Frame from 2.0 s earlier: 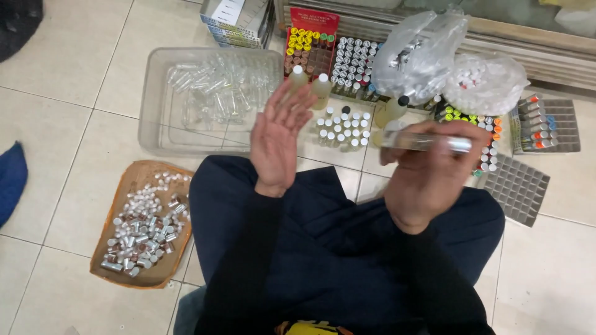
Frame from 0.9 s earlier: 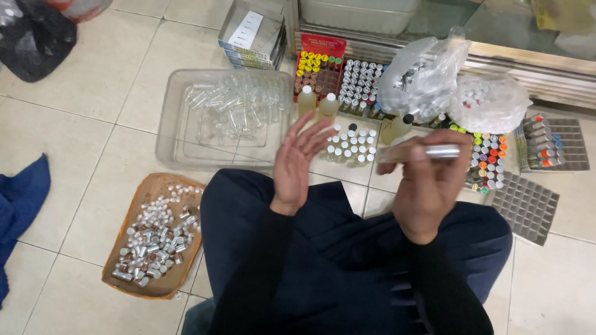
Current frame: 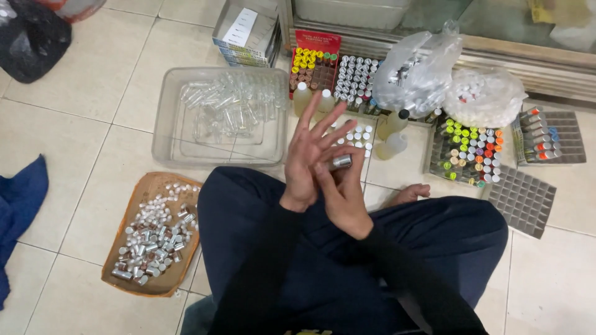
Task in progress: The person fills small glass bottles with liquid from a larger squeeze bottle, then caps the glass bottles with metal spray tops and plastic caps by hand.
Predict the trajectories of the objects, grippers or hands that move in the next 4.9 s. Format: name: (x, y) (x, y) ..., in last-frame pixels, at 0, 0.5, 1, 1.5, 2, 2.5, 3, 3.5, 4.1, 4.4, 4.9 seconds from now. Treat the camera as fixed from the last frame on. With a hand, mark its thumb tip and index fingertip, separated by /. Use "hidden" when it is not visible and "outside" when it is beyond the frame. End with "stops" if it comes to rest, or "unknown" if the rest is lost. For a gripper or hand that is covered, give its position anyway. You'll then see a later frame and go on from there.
small glass bottle with silver cap: (335, 164) (396, 148) (408, 160) (350, 156) (429, 151) (329, 167) (399, 155) (324, 180) (396, 161) (395, 161) (317, 176)
left hand: (302, 129)/(314, 92) (272, 131)/(290, 99) (259, 124)/(271, 85) (294, 127)/(309, 92) (262, 130)/(277, 96) (297, 135)/(313, 95) (254, 131)/(273, 95) (267, 135)/(288, 94) (256, 133)/(275, 97) (256, 136)/(278, 104) (286, 146)/(319, 106)
right hand: (318, 166)/(335, 156) (394, 135)/(404, 131) (413, 156)/(421, 149) (342, 150)/(347, 144) (436, 142)/(444, 132) (314, 168)/(331, 157) (395, 149)/(406, 142) (319, 178)/(323, 168) (406, 155)/(406, 146) (396, 154)/(403, 145) (307, 179)/(325, 166)

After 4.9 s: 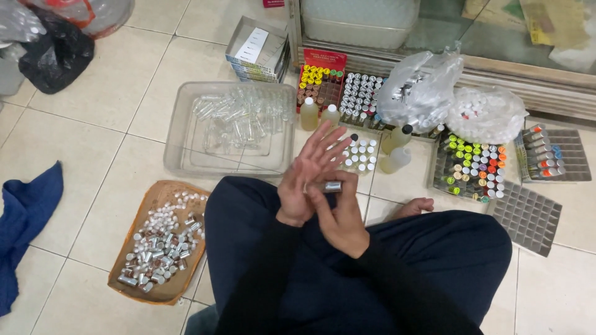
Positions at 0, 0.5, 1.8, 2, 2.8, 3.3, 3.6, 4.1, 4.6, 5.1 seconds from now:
small glass bottle with silver cap: (323, 187) (391, 170) (333, 181) (404, 188) (323, 184) (382, 175) (345, 179) (403, 175) (336, 170) (331, 158)
left hand: (294, 158)/(326, 120) (273, 151)/(297, 119) (298, 151)/(328, 117) (269, 147)/(292, 115) (295, 157)/(325, 121) (282, 151)/(311, 124) (293, 152)/(324, 125) (281, 141)/(304, 115) (313, 140)/(334, 118) (308, 130)/(329, 115)
right hand: (313, 190)/(331, 178) (393, 162)/(387, 160) (327, 180)/(333, 171) (405, 184)/(416, 177) (312, 188)/(327, 175) (370, 169)/(385, 158) (338, 177)/(348, 169) (405, 167)/(413, 159) (328, 170)/(341, 163) (329, 154)/(332, 150)

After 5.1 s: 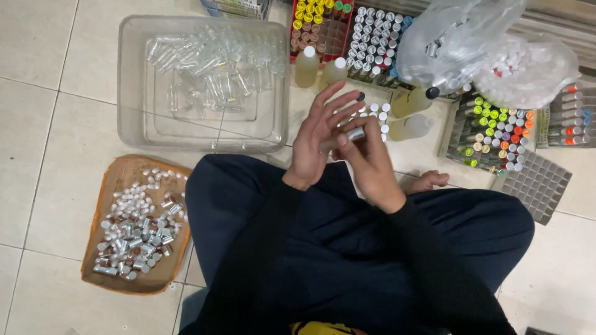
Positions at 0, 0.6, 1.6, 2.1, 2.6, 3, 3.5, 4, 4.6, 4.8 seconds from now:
small glass bottle with silver cap: (343, 139) (343, 88) hidden hidden hidden hidden hidden hidden hidden hidden
left hand: (316, 104)/(341, 79) (234, 81)/(250, 117) (238, 94)/(250, 96) (239, 93)/(250, 96) (239, 92)/(251, 96) (230, 93)/(240, 92) (224, 118)/(236, 101) (225, 122)/(238, 105) (224, 110)/(231, 103) (238, 104)/(236, 96)
right hand: (341, 135)/(344, 127) (339, 94)/(348, 86) (346, 102)/(337, 95) (342, 103)/(336, 97) (342, 107)/(337, 99) (341, 130)/(333, 124) (354, 149)/(349, 144) (361, 143)/(356, 135) (369, 142)/(365, 136) (420, 126)/(416, 120)

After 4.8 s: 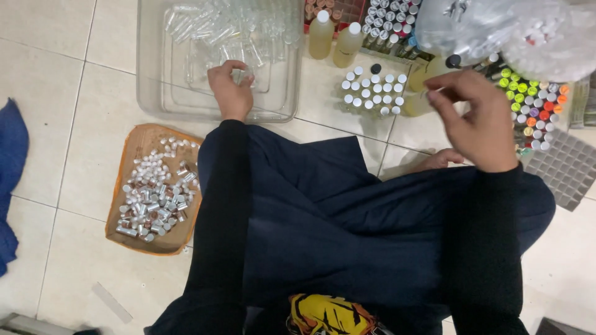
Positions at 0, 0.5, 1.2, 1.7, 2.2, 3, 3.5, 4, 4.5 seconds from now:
small uncapped glass bottle: (239, 76) (234, 74) (345, 108) (350, 120) (346, 115) (355, 94) (366, 67) stops
open plastic squeeze bottle: (419, 102) (419, 102) (426, 103) (425, 102) (431, 99) (448, 63) (420, 9) (407, 19) (412, 16)
left hand: (249, 77)/(247, 68) (239, 63)/(232, 64) (349, 110)/(348, 98) (353, 121)/(355, 110) (346, 117)/(351, 106) (355, 95)/(358, 83) (368, 68)/(371, 59) stops
right hand: (430, 94)/(427, 89) (436, 114)/(449, 96) (413, 115)/(439, 95) (415, 115)/(442, 93) (426, 105)/(442, 90) (423, 80)/(474, 40) (395, 40)/outside (393, 52)/(424, 13) (389, 46)/(424, 12)

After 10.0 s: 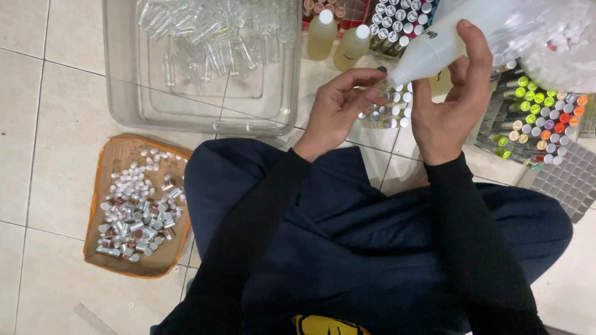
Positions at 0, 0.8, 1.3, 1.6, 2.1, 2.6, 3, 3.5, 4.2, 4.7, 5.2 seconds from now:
small uncapped glass bottle: (380, 90) (380, 91) (380, 90) (380, 90) (374, 86) (354, 106) (350, 120) (349, 124) (344, 133) (333, 145) (317, 145)
open plastic squeeze bottle: (442, 41) (441, 42) (441, 41) (441, 41) (475, 63) (542, 141) (465, 119) (435, 122) (433, 133) stops
left hand: (377, 90)/(384, 76) (378, 92)/(385, 77) (379, 91)/(385, 77) (377, 89)/(384, 75) (373, 88)/(380, 73) (353, 113)/(358, 96) (347, 126)/(351, 110) (349, 130)/(349, 113) (345, 140)/(343, 122) (336, 152)/(331, 135) (301, 158)/(293, 133)
right hand: (420, 60)/(460, 28) (422, 60)/(462, 28) (423, 61)/(463, 28) (419, 59)/(459, 28) (431, 66)/(505, 32) (520, 113)/(534, 100) (455, 102)/(472, 97) (424, 107)/(448, 94) (443, 132)/(458, 122) (329, 168)/(337, 137) (307, 159)/(315, 140)

